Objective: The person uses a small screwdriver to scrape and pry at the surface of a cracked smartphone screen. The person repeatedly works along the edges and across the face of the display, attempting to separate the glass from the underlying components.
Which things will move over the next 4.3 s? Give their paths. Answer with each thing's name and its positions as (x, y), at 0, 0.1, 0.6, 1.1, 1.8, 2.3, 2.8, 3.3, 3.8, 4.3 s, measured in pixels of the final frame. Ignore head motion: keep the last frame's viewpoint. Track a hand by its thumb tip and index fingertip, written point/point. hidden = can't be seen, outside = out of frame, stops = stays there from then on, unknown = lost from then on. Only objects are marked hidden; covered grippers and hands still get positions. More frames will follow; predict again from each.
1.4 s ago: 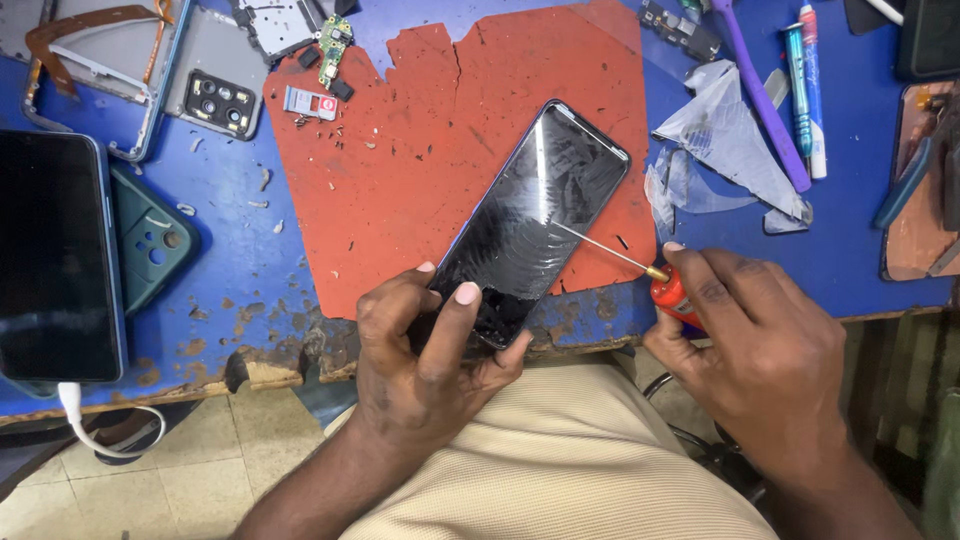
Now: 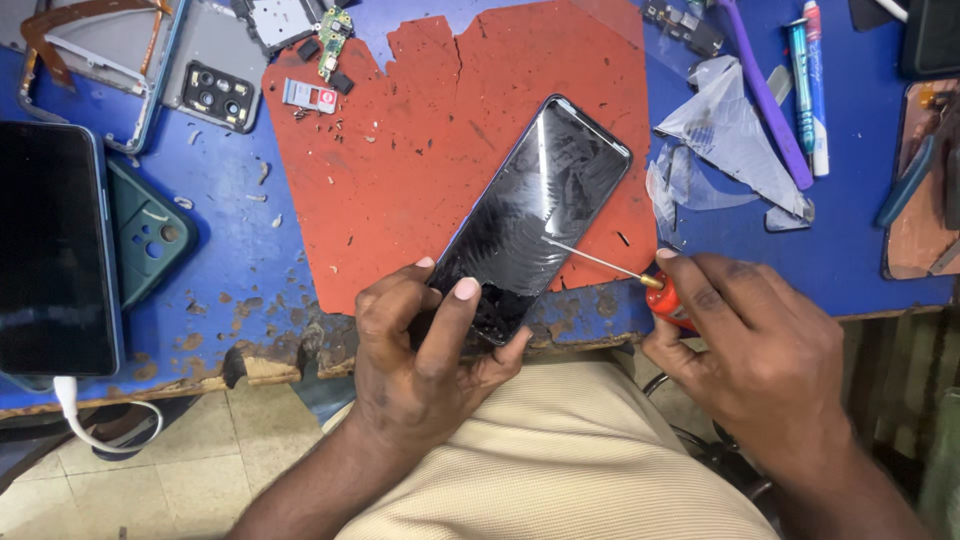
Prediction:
red electric screwdriver: (672, 300) (674, 299) (674, 299) (676, 301) (623, 391) (724, 324) (623, 267) (629, 260) stops
left hand: (524, 327)/(469, 292) (522, 329)/(468, 293) (524, 329)/(469, 292) (521, 328)/(467, 293) (475, 425)/(480, 400) (290, 395)/(265, 379) (506, 336)/(455, 251) (515, 341)/(447, 258) stops
right hand: (661, 317)/(675, 254) (664, 317)/(678, 251) (665, 317)/(677, 251) (667, 318)/(676, 254) (625, 396)/(595, 342) (717, 328)/(722, 259) (613, 277)/(617, 209) (620, 268)/(626, 202) stops

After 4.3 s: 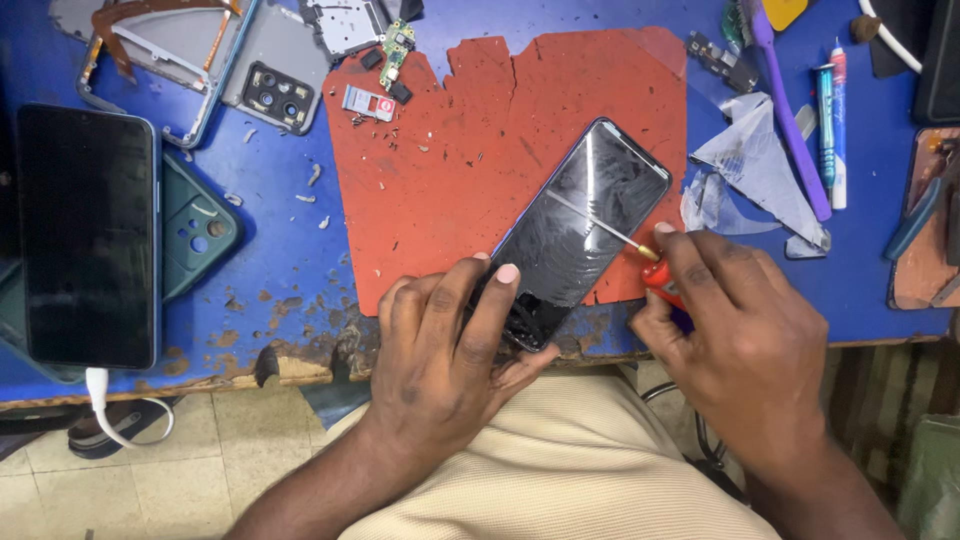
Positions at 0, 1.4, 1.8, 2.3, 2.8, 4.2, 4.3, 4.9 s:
cracked black smartphone: (574, 234) (540, 253) (530, 256) (525, 260) (526, 262) (525, 270) (526, 270) (515, 276)
red electric screwdriver: (666, 280) (697, 254) (698, 240) (664, 239) (681, 229) (540, 282) (532, 283) (829, 244)
left hand: (546, 354)/(504, 269) (483, 350)/(466, 273) (463, 353)/(443, 271) (456, 353)/(433, 276) (454, 351)/(431, 278) (447, 360)/(412, 290) (447, 360)/(412, 291) (464, 361)/(425, 281)
right hand: (655, 289)/(663, 224) (699, 247)/(695, 200) (699, 246)/(695, 191) (669, 246)/(659, 189) (689, 236)/(680, 177) (568, 293)/(537, 227) (565, 292)/(530, 228) (791, 247)/(844, 182)

